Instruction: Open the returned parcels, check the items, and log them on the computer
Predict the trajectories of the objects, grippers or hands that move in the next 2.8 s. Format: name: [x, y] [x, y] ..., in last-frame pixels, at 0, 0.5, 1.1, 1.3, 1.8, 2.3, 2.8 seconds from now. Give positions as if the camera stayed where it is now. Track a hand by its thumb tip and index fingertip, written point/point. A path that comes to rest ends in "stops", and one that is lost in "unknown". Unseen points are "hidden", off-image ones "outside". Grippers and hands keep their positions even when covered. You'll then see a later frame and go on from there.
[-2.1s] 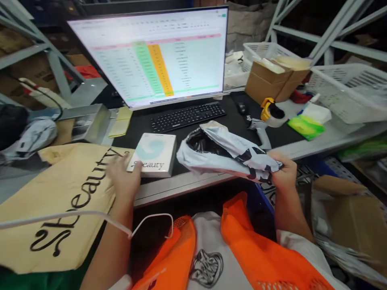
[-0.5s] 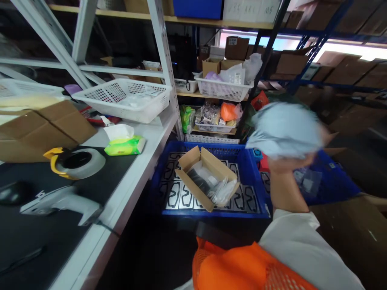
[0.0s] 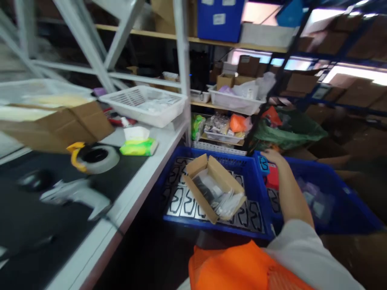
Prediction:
grey barcode scanner: [77, 195] [77, 195] [88, 212] outside [16, 254] outside hidden

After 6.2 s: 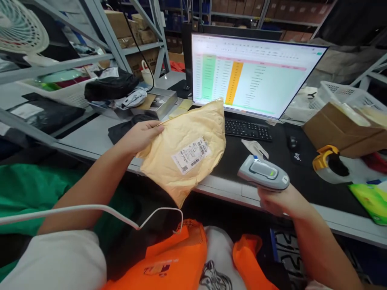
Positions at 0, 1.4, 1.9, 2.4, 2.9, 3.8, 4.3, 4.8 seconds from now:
yellow padded envelope: [186, 151] [155, 151] [184, 143] [204, 153] [203, 158] [199, 155] [192, 162] [196, 171]
black utility knife: hidden hidden [267, 165] [255, 152] [229, 146] [262, 159] [282, 167] [282, 167]
left hand: [169, 127]/[168, 130] [125, 131]/[120, 137] [175, 116]/[166, 120] [197, 128]/[187, 134] [201, 131]/[197, 136] [223, 133]/[213, 135] [215, 134]/[203, 136] [218, 154]/[224, 158]

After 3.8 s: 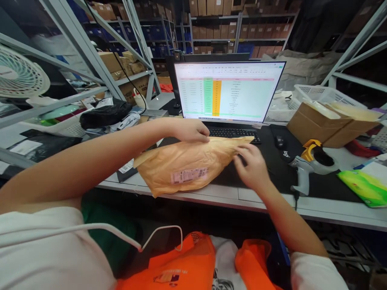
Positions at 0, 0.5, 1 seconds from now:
yellow padded envelope: [190, 164] [184, 172] [188, 180]
black utility knife: [245, 160] [263, 164] [263, 164]
left hand: [208, 142]/[200, 145] [202, 144]/[192, 147] [205, 161]/[212, 163]
right hand: [237, 154]/[233, 147] [209, 165]/[213, 169] [208, 177]/[210, 176]

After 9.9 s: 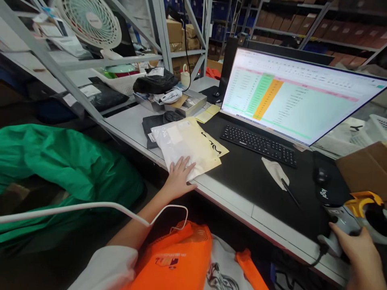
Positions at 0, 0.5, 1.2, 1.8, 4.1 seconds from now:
grey barcode scanner: [340, 227] [349, 241] [265, 164] [292, 178] hidden
white and yellow plastic pouch: [183, 149] [189, 148] [221, 186] [231, 195] hidden
left hand: [195, 183]/[195, 164] [191, 176]/[197, 174] [225, 226]/[229, 227] [210, 177]/[214, 172] unknown
right hand: [334, 221]/[361, 220] [323, 228]/[308, 217] [257, 174]/[254, 173] [284, 185]/[274, 176] unknown

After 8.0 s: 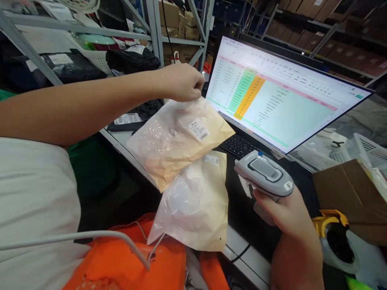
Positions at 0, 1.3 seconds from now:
grey barcode scanner: [264, 179] [318, 216]
white and yellow plastic pouch: [177, 139] [171, 167]
left hand: [197, 95]/[194, 96] [210, 135]/[204, 136]
right hand: [255, 189]/[247, 176] [305, 209]/[309, 215]

